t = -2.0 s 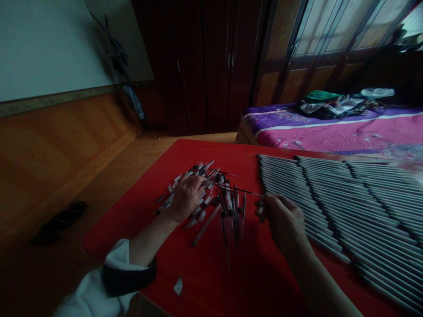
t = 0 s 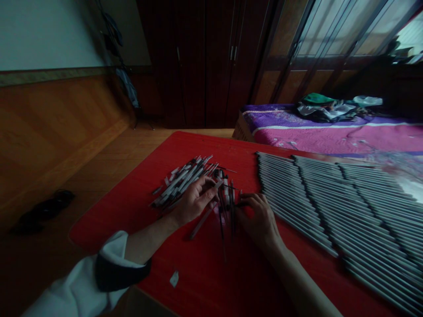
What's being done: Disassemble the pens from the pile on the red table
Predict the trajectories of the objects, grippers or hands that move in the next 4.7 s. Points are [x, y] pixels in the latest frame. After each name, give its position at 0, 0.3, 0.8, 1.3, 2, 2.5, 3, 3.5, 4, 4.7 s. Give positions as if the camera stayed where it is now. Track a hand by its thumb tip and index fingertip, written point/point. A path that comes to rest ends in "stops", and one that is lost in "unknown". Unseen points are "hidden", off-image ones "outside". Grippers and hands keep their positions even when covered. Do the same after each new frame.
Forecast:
grey pen barrel: [213, 188] [216, 194] [225, 203] [225, 204] [224, 206] [223, 206] [222, 206] [222, 206] [222, 205] [221, 202]
left hand: [218, 189]/[218, 188] [223, 197]/[223, 195] [225, 207]/[228, 203] [225, 208]/[228, 204] [225, 211]/[229, 208] [223, 209]/[228, 207] [224, 209]/[228, 207] [224, 209]/[227, 207] [224, 210]/[228, 207] [225, 206]/[229, 201]
right hand: [238, 207]/[236, 205] [244, 203]/[243, 201] [239, 204]/[239, 200] [238, 208]/[236, 203] [235, 208]/[232, 206] [235, 207]/[232, 207] [235, 206]/[232, 212] [235, 206]/[232, 206] [235, 206]/[231, 205] [244, 198]/[240, 204]

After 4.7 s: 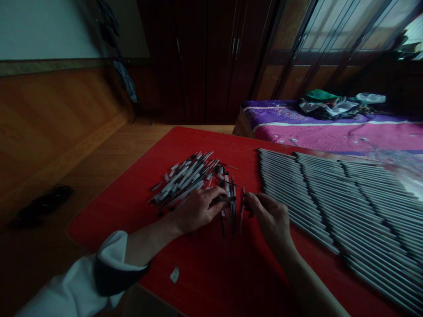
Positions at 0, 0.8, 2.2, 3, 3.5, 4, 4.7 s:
grey pen barrel: [222, 199] [205, 174] [196, 174] [204, 187] [206, 188] [206, 189] [209, 191]
left hand: [226, 203]/[231, 197] [210, 178]/[212, 168] [184, 160]/[180, 158] [192, 166]/[188, 163] [194, 167]/[189, 164] [193, 167]/[188, 164] [199, 171]/[192, 167]
right hand: [246, 195]/[241, 201] [233, 207]/[230, 206] [195, 212]/[190, 215] [217, 207]/[216, 206] stops

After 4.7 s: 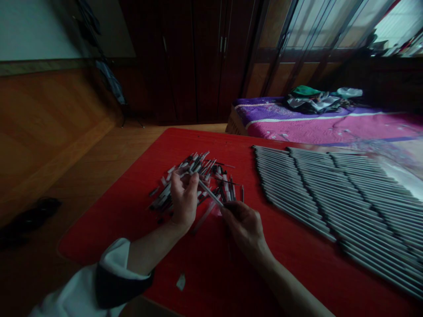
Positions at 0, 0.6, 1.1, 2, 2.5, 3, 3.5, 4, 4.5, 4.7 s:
grey pen barrel: [209, 192] [212, 193] [212, 194] [248, 219] [336, 266] [325, 240] [301, 226] stops
grey pen barrel: hidden hidden hidden hidden hidden hidden [206, 216] [205, 216] [214, 200] [201, 183]
thin pen refill: [243, 194] [243, 194] [243, 194] [243, 194] [243, 194] [243, 194] [243, 194] [242, 204] [244, 196] [239, 195]
left hand: [198, 174]/[191, 169] [201, 176]/[194, 173] [202, 175]/[195, 172] [232, 207]/[237, 187] [272, 236]/[281, 225] [246, 204]/[254, 188] [198, 181]/[204, 174] [215, 210]/[208, 204] [212, 203]/[209, 203] [203, 180]/[203, 184]
right hand: [222, 208]/[220, 207] [224, 209]/[221, 209] [223, 208]/[219, 207] [262, 224]/[257, 223] [328, 248]/[318, 247] [318, 232]/[309, 233] [314, 233]/[306, 231] [242, 202]/[247, 207] [250, 202]/[248, 207] [242, 200]/[241, 206]

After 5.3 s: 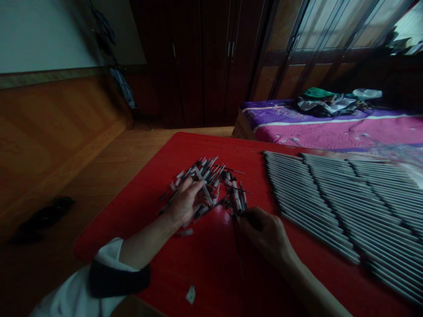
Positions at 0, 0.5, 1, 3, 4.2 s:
grey pen barrel: [204, 187] [204, 187] [206, 190] hidden [236, 207]
thin pen refill: [237, 214] [234, 217] [226, 215] hidden hidden
right hand: [241, 219]/[238, 218] [238, 219]/[233, 214] [234, 226]/[228, 221] [263, 187]/[249, 186] [254, 205]/[256, 202]

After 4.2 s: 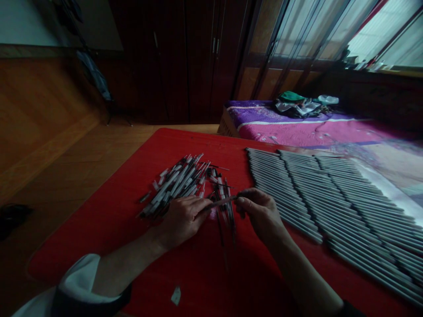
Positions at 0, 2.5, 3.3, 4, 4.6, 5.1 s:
right hand: [238, 200]/[240, 197] [232, 201]/[231, 200] [230, 200]/[228, 201] [229, 199]/[228, 208] [230, 199]/[229, 209] [230, 199]/[227, 203]

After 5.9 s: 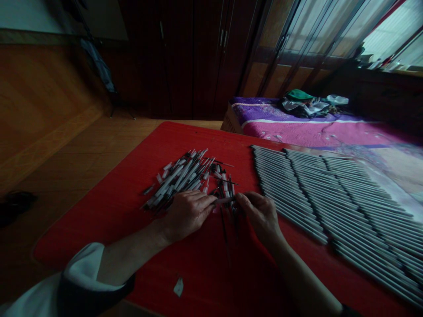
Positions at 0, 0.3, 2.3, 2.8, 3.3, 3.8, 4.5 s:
grey pen barrel: [221, 201] [221, 201] hidden [209, 187] [206, 184] [194, 180] [204, 181]
translucent pen cap: hidden hidden hidden hidden [231, 187] [233, 193] [229, 197]
right hand: [237, 195]/[233, 201] [235, 197]/[232, 201] [231, 195]/[230, 192] [223, 197]/[224, 200] [230, 191]/[229, 187] [231, 193]/[234, 191] [230, 197]/[234, 198]

